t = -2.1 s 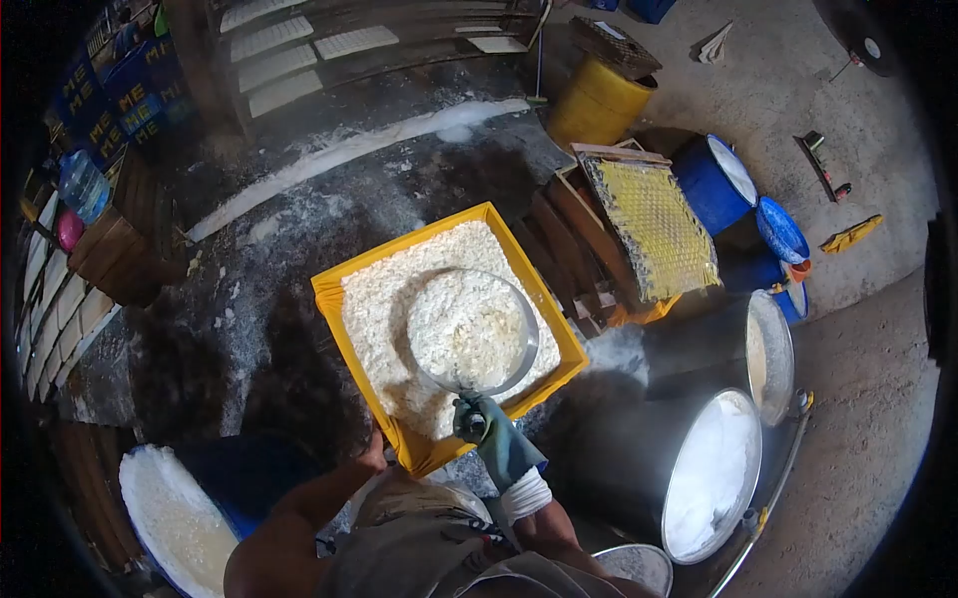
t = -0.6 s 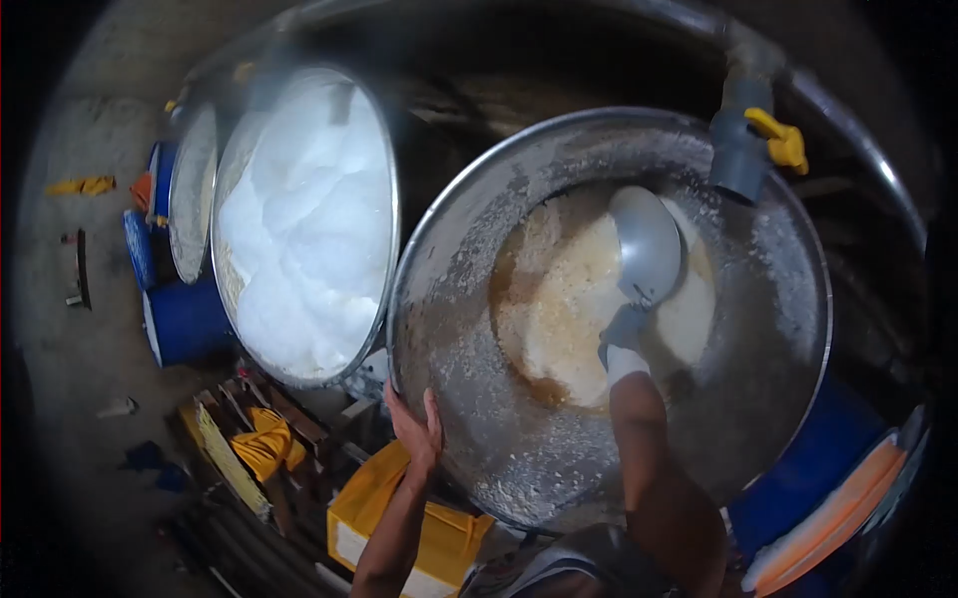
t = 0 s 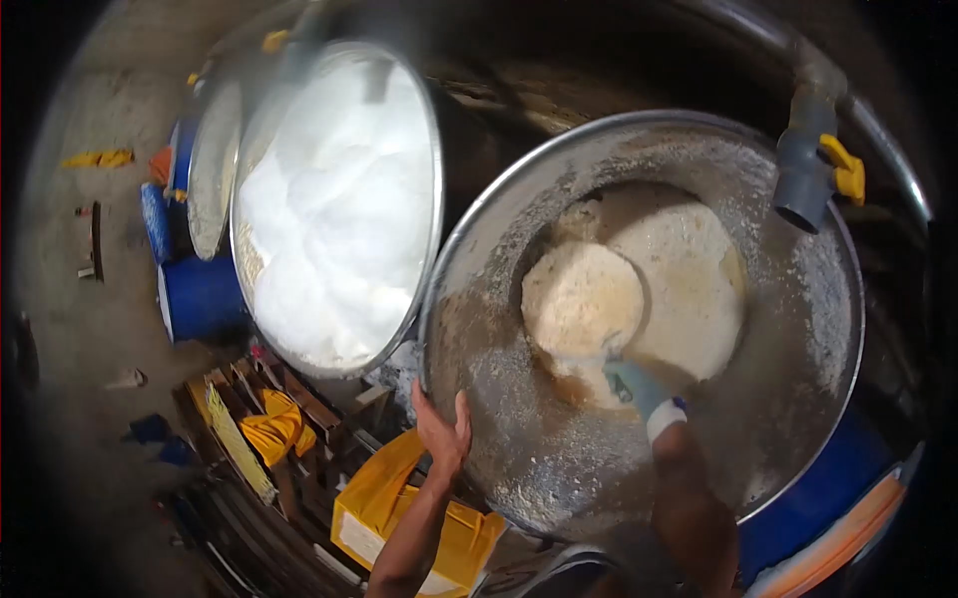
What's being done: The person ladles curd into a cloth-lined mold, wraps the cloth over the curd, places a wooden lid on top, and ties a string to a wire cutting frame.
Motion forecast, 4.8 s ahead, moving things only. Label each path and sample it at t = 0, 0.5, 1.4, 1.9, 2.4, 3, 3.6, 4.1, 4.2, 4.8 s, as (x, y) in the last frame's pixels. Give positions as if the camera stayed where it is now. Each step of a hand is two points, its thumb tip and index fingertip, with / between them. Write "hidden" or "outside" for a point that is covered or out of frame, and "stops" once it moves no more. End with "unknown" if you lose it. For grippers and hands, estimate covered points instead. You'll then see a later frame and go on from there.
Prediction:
large metal ladle: (584, 302) (569, 460) outside hidden (136, 305) (873, 181) (783, 94) (816, 54) (831, 58) (772, 385)
left hand: (455, 399)/(411, 383) (444, 473)/(433, 452) outside unknown
right hand: (608, 367)/(612, 376) (613, 528)/(616, 535) outside unknown

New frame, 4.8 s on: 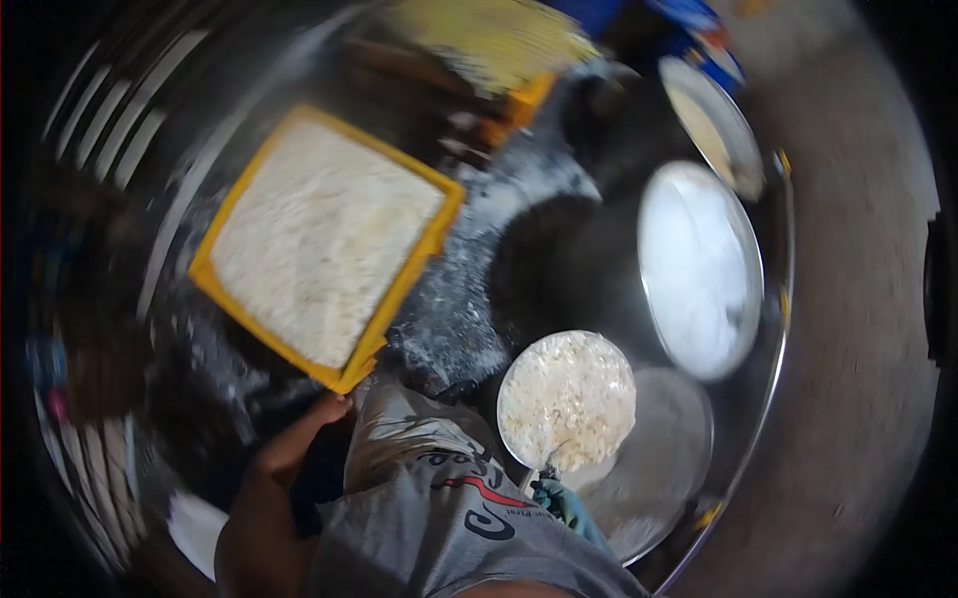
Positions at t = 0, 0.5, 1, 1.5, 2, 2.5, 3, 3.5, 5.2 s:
large metal ladle: (567, 401) (681, 490) (583, 291) (779, 337) (642, 540) (599, 544) (640, 514) (706, 504) (741, 256)
left hand: (355, 399)/(349, 402) (460, 540)/(463, 526) (469, 443)/(468, 437) (401, 377)/(377, 365) (703, 430)/(708, 412) (699, 461)/(717, 446) (699, 457)/(719, 442) (704, 461)/(718, 437) (369, 345)/(350, 348)
right hand: (543, 481)/(538, 484) (668, 566)/(662, 567) (637, 382)/(632, 385) (720, 393)/(718, 392) (638, 525)/(636, 527) (603, 520)/(604, 521) (624, 515)/(623, 518) (684, 535)/(682, 540) (715, 339)/(712, 339)

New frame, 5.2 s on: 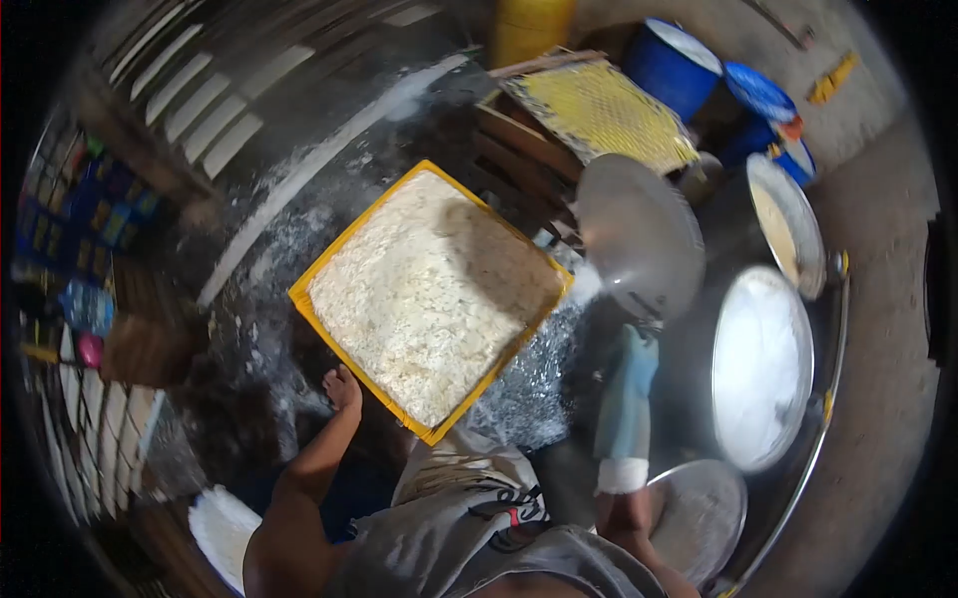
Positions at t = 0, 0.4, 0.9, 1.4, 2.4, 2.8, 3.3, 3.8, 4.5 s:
large metal ladle: (641, 239) (676, 484) (601, 555) (560, 527) (656, 507) (594, 406) (453, 299) (461, 257) (592, 174)
yellow lining cloth: (430, 434) (430, 434) (430, 434) (430, 434) (430, 434) (430, 434) (430, 434) (430, 434) (458, 424)
left hand: (347, 364)/(339, 369) (576, 364)/(574, 348) (690, 474)/(704, 454) (687, 471)/(704, 451) (485, 447)/(477, 438) (367, 376)/(383, 380) (377, 371)/(383, 374) (450, 427)/(436, 423) (438, 445)/(446, 448)
right hand: (625, 329)/(627, 329) (652, 511)/(648, 514) (613, 588)/(610, 588) (605, 560)/(603, 561) (634, 553)/(629, 560) (576, 480)/(571, 484) (435, 383)/(430, 377) (460, 329)/(447, 332) (627, 250)/(635, 241)

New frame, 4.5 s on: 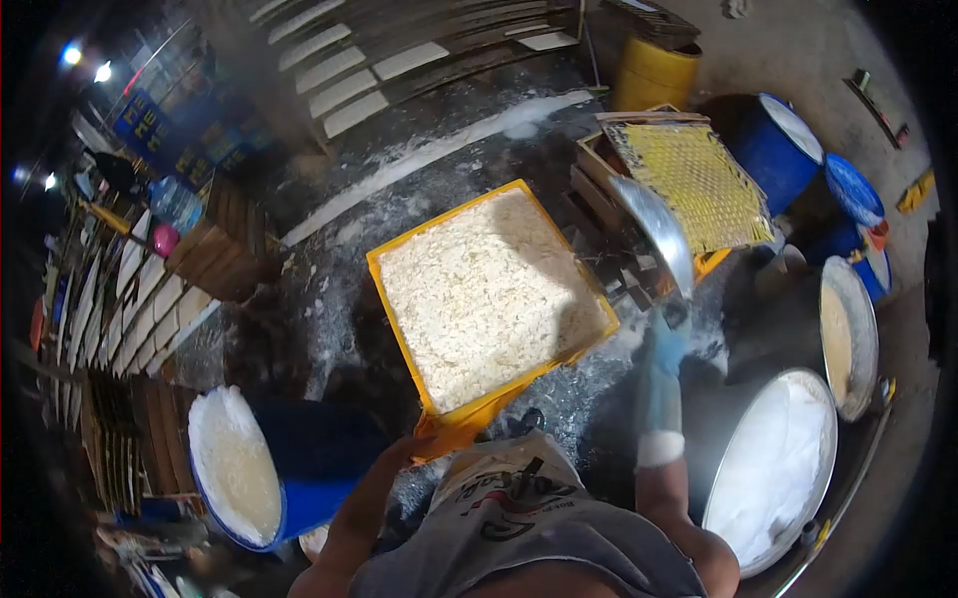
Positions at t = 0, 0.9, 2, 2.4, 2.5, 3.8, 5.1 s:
large metal ladle: (654, 236) (638, 524) (631, 522) (631, 522) (631, 522) hidden hidden
yellow lining cloth: (457, 423) (479, 418) (507, 409) (553, 404) (539, 373) (497, 344) (495, 280)
left hand: (432, 434)/(438, 441) (428, 440)/(433, 433) (353, 474)/(350, 453) (364, 463)/(357, 440) (352, 431)/(348, 417) (369, 274)/(372, 280) (377, 285)/(375, 281)
right hand: (654, 310)/(666, 305) (644, 566)/(655, 560) (651, 388)/(642, 374) (773, 354)/(760, 353) (757, 285)/(744, 285) (529, 190)/(528, 197) (595, 204)/(602, 204)

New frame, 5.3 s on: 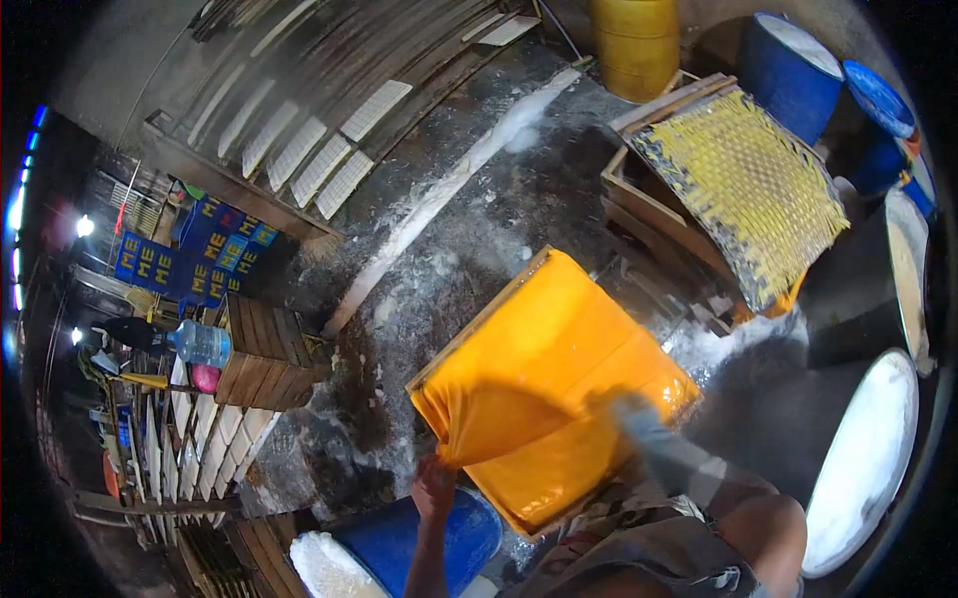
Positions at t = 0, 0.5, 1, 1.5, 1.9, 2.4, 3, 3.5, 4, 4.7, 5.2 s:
yellow lining cloth: (546, 392) (541, 383) (555, 391) (545, 386) (545, 386) (545, 386) (545, 386) (606, 343) (623, 357) (574, 369) (571, 363)
yellow woven mat: (744, 194) (744, 194) (744, 194) (753, 190) (730, 244) (547, 396) (550, 393) (528, 415) stops
left hand: (450, 467)/(441, 464) (456, 525)/(454, 521) (482, 516)/(481, 507) (614, 362)/(609, 353) (682, 294)/(672, 291) (487, 476)/(491, 473) (477, 482)/(461, 479) (564, 300)/(552, 287) (594, 280)/(587, 275) (447, 384)/(441, 382) (515, 506)/(525, 506)
right hand: (609, 398)/(608, 397) (606, 343)/(594, 348) (730, 348)/(730, 352) (765, 276)/(749, 283) (742, 346)/(723, 348) (651, 400)/(655, 386) (679, 416)/(679, 414) (692, 367)/(688, 369) (680, 350)/(666, 355) (608, 447)/(607, 438) (581, 395)/(576, 378)

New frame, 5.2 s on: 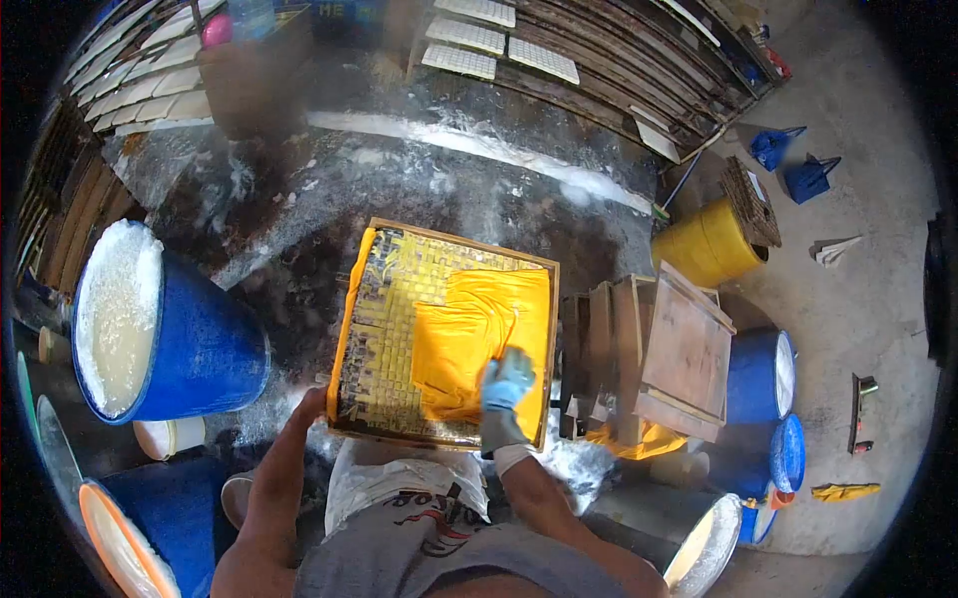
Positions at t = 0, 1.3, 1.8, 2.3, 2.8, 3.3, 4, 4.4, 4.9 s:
yellow lining cloth: (476, 341) (361, 319) (361, 319) (361, 319) (361, 319) hidden hidden hidden hidden
wooden plank lid: (686, 356) (686, 356) (681, 353) (608, 363) (464, 345) (449, 343) stops
wooden mold with grid bottom: (629, 351) (629, 351) (629, 351) (629, 351) (629, 351) (629, 351) (629, 351) (629, 351) (666, 365)
crumpled yellow cloth: (641, 441) (641, 441) (641, 441) (641, 441) (641, 441) (641, 441) (641, 441) (641, 441) (654, 385)
left hand: (333, 391)/(338, 399) (466, 388)/(457, 371) (638, 376)/(622, 371) (533, 393)/(521, 389) (361, 394)/(357, 393) (338, 382)/(336, 377) (394, 365)/(386, 356) (560, 394)/(558, 390) (635, 417)/(610, 412)
right hand: (493, 364)/(505, 350) (696, 383)/(700, 375) (718, 404)/(720, 406) (679, 419)/(681, 414) (572, 400)/(574, 392) (547, 402)/(549, 394) (590, 408)/(587, 402) (669, 412)/(671, 404) (657, 449)/(651, 448)

